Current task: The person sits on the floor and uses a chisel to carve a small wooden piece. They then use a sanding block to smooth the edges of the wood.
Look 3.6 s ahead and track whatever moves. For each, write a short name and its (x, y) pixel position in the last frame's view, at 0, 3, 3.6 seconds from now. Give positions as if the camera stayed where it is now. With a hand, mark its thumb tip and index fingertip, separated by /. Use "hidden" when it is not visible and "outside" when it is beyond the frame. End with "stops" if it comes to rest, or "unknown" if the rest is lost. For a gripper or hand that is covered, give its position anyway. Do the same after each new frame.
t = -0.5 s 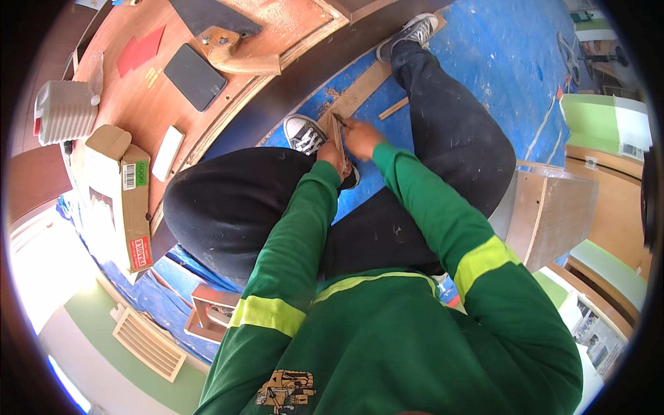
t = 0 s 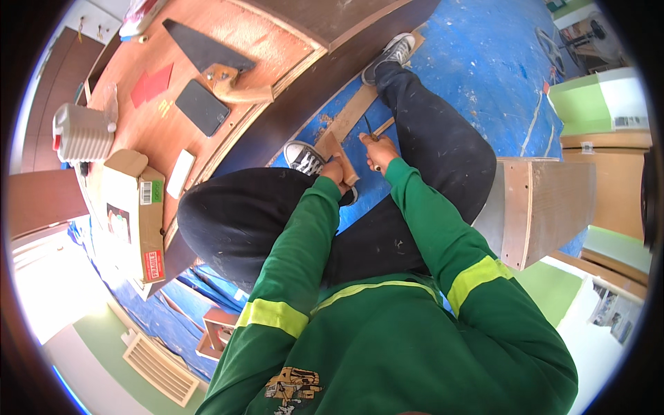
wood-handled chisel: (371, 135) hidden (230, 57)
short plywood piece: (342, 158) hidden (360, 166)
left hand: (334, 153)/(346, 159) (337, 163)/(328, 157) (350, 177)/(350, 168)

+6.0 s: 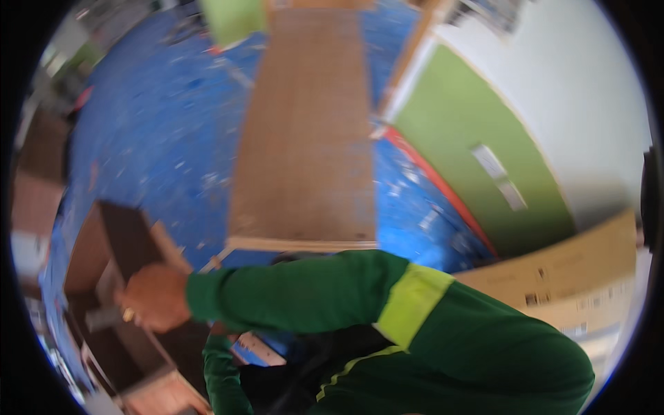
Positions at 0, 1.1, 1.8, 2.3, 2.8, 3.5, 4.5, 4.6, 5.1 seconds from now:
wood-handled chisel: (118, 314) (155, 368) (178, 335) (211, 317) (252, 316) (256, 331) (254, 327) stops
short plywood piece: hidden (233, 343) (255, 336) (244, 331) (253, 329) (258, 328) stops
left hand: (249, 317)/(236, 297) (239, 342)/(228, 344) (256, 332)/(254, 330) (250, 335)/(255, 332) (250, 332)/(260, 328) (259, 333)/(275, 325) stops
right hand: (145, 319)/(138, 303) (177, 380)/(175, 363) (193, 347)/(196, 328) (215, 329)/(220, 314) (259, 322)/(256, 313) (269, 333)/(256, 326) (264, 329)/(255, 323) (267, 327)/(258, 321) (264, 327)/(252, 321)

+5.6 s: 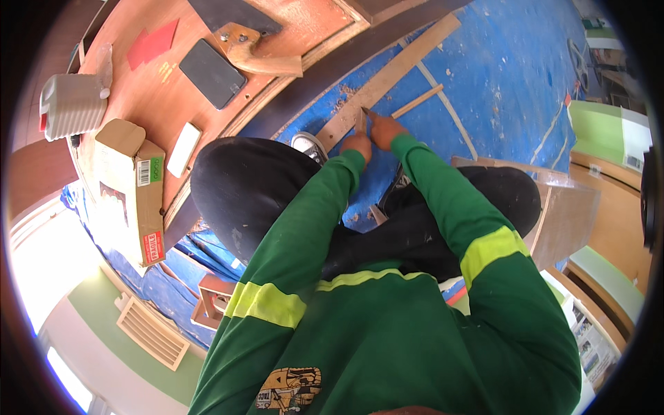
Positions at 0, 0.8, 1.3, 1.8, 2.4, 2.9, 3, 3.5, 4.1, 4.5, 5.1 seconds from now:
wood-handled chisel: (370, 115) (370, 113) (372, 123) (370, 126) (371, 119) (373, 115) (371, 113) (369, 112) (572, 86) (576, 84) (511, 86)
short plywood piece: (361, 123) (361, 121) (361, 123) (362, 126) (361, 124) (362, 123) (361, 122) (360, 121) (505, 47) (511, 49) (448, 99)
left hand: (363, 135)/(356, 142) (359, 133)/(360, 145) (360, 143)/(357, 142) (361, 136)/(356, 139) (360, 149)/(353, 139) (362, 130)/(359, 143) (363, 131)/(357, 141) (357, 126)/(358, 143) (465, 79)/(461, 53) (455, 73)/(452, 46) (475, 86)/(466, 78)
right hand: (375, 132)/(371, 112) (374, 131)/(370, 110) (380, 142)/(376, 123) (377, 145)/(374, 126) (376, 136)/(372, 119) (376, 130)/(371, 111) (376, 129)/(371, 110) (370, 121)/(368, 106) (576, 67)/(565, 61) (571, 60)/(562, 50) (501, 64)/(487, 75)

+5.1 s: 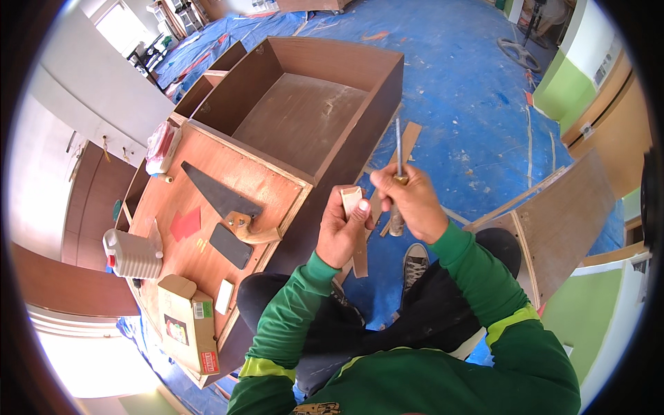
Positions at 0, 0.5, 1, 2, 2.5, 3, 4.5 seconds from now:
wood-handled chisel: (398, 176) (368, 200) (365, 202) (358, 208) (356, 202) (357, 197) (273, 187)
short plywood piece: (355, 220) (314, 198) (320, 200) (322, 203) (319, 200) (327, 205) (359, 262)
left hand: (366, 200)/(365, 196) (353, 201)/(330, 190) (360, 204)/(328, 192) (357, 196)/(324, 202) (355, 191)/(322, 202) (354, 194)/(330, 206) (401, 284)/(396, 271)
right hand: (375, 171)/(380, 182) (364, 206)/(382, 210) (363, 210)/(381, 212) (359, 216)/(379, 222) (357, 211)/(374, 219) (361, 204)/(377, 209) (359, 181)/(367, 163)

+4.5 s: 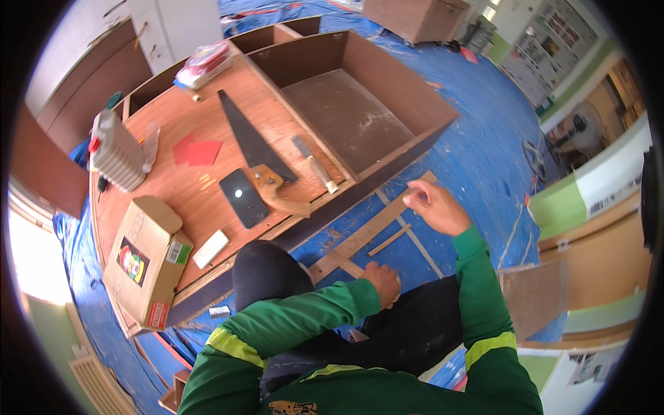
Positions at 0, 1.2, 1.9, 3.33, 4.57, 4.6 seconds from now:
short plywood piece: (355, 270) (375, 276) (379, 275) (379, 276) (402, 211) (399, 211)
left hand: (387, 303)/(386, 290) (366, 304)/(369, 291) (361, 308)/(370, 296) (359, 307)/(364, 297) (396, 207)/(392, 201) (387, 189)/(384, 187)
right hand: (407, 199)/(412, 188) (375, 268)/(378, 264) (380, 272)/(381, 263) (380, 273)/(384, 263) (420, 216)/(414, 211) (420, 217)/(414, 214)

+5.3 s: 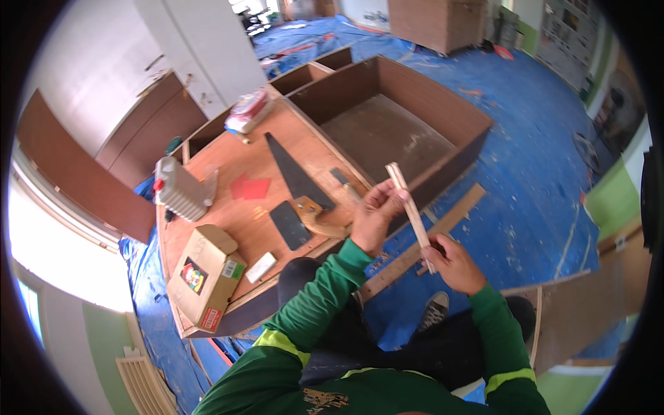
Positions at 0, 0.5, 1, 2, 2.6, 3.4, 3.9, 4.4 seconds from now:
short plywood piece: (412, 216) (433, 237) (439, 255) (425, 243) (408, 223) (415, 223) (416, 223) (406, 261)
left hand: (402, 193)/(401, 182) (430, 253)/(433, 223) (431, 273)/(440, 252) (434, 247)/(429, 231) (383, 187)/(399, 186) (404, 210)/(419, 211) (401, 209)/(417, 210) (398, 246)/(419, 251)
right hand: (426, 250)/(423, 245) (441, 246)/(442, 234) (437, 247)/(441, 233) (424, 261)/(417, 253) (430, 267)/(410, 260) (444, 240)/(416, 243) (445, 238)/(417, 247) (452, 216)/(453, 211)

